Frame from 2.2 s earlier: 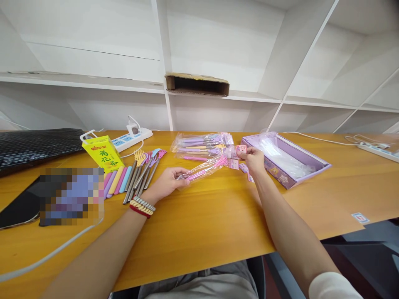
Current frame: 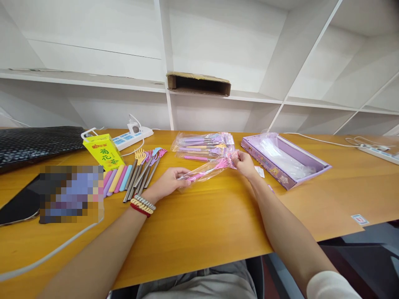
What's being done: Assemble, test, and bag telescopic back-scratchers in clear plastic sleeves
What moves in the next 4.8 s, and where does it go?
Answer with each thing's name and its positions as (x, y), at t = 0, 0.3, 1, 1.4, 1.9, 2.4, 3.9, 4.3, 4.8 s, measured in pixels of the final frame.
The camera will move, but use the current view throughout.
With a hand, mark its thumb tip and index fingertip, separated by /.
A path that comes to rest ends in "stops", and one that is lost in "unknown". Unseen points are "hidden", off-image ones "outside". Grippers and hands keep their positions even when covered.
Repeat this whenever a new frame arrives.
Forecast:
pink back-scratcher in clear sleeve: (209, 169) (208, 169) (203, 164) (202, 156) (209, 146) (210, 146) (205, 148) stops
pink-claw metal back-scratcher: (153, 169) (153, 169) (153, 169) (153, 169) (153, 169) (153, 169) (153, 169) (162, 164) (173, 158)
left hand: (192, 183)/(193, 177) (192, 179)/(190, 172) (184, 167)/(171, 157) (182, 156)/(170, 150) (194, 140)/(191, 138) (195, 144)/(192, 147) (156, 170)/(151, 171) (161, 170)/(159, 174) (175, 164)/(177, 168)

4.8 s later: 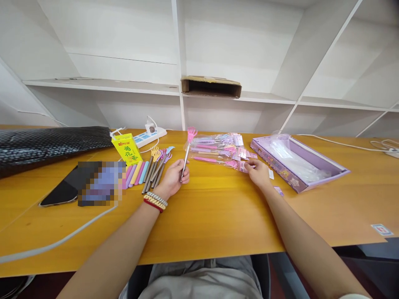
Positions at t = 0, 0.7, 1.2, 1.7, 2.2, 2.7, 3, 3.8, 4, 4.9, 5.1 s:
pink-claw metal back-scratcher: (186, 155) (211, 166) (213, 169) (216, 175) (219, 172) (234, 171) (235, 169) (203, 180) (174, 180) (168, 169) (168, 169)
yellow-claw metal back-scratcher: (153, 168) (153, 168) (153, 168) (153, 168) (153, 168) (153, 168) (153, 168) (153, 168) (153, 168) (159, 157) (200, 171)
left hand: (187, 162)/(188, 165) (195, 171)/(197, 170) (199, 174)/(199, 175) (201, 178)/(200, 176) (204, 178)/(208, 173) (164, 158)/(165, 158) (143, 165)/(133, 168) (149, 168)/(149, 170) (150, 168)/(148, 170) (164, 162)/(160, 163) (194, 172)/(192, 172)
right hand: (247, 164)/(245, 165) (239, 167)/(238, 166) (237, 170)/(237, 166) (229, 179)/(229, 169) (230, 176)/(227, 175) (236, 165)/(235, 168) (237, 163)/(237, 168) (204, 173)/(208, 179) (172, 174)/(180, 178) (199, 181)/(199, 180) (201, 175)/(199, 180)

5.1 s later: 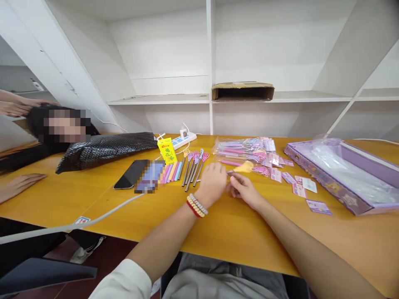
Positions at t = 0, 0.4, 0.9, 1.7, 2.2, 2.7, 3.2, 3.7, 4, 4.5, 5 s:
yellow-claw metal back-scratcher: (232, 173) (240, 183) (236, 180) (236, 183) (237, 192) (238, 193) (238, 193) (238, 193) (238, 193) (241, 183) (242, 179)
yellow handle grip: (172, 172) (172, 172) hidden hidden hidden hidden hidden hidden hidden (229, 178) (231, 179)
left hand: (223, 174)/(221, 174) (230, 183)/(223, 179) (182, 167)/(179, 167) (171, 164)/(169, 166) (177, 166)/(171, 167) (178, 165)/(174, 169) (177, 166)/(174, 167) (177, 166)/(174, 167) (179, 166)/(175, 168) (228, 181)/(225, 179) (234, 183)/(236, 182)
right hand: (230, 178)/(227, 182) (238, 171)/(238, 182) (234, 177)/(236, 182) (234, 178)/(237, 185) (233, 183)/(240, 195) (234, 183)/(240, 195) (233, 184)/(241, 195) (233, 185)/(240, 195) (233, 185)/(241, 195) (238, 174)/(244, 186) (240, 173)/(244, 183)

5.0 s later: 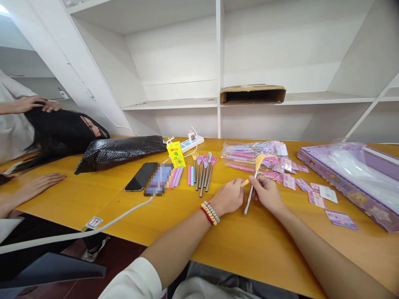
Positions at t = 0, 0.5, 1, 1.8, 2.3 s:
left hand: (244, 189)/(245, 188) (256, 196)/(248, 189) (246, 186)/(245, 191) (248, 188)/(243, 190) (246, 185)/(240, 192)

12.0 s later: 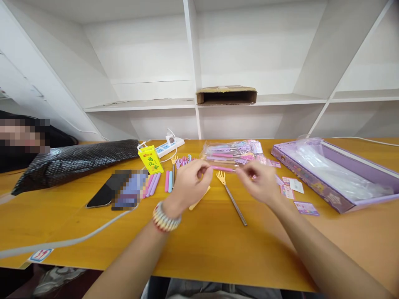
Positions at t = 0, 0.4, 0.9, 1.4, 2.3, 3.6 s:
yellow-claw metal back-scratcher: (231, 198) (235, 201) (234, 194) (231, 181) (251, 176) (250, 181)
yellow handle grip: (199, 199) (198, 202) (206, 182) (208, 174) (215, 184) (219, 191)
left hand: (209, 171)/(210, 169) (213, 186)/(201, 182) (209, 181)/(204, 184) (212, 175)/(213, 171) (222, 185)/(226, 178) (224, 191)/(223, 193)
right hand: (237, 173)/(240, 175) (228, 192)/(236, 196) (232, 191)/(235, 195) (231, 184)/(230, 184) (243, 173)/(248, 175) (236, 184)/(239, 185)

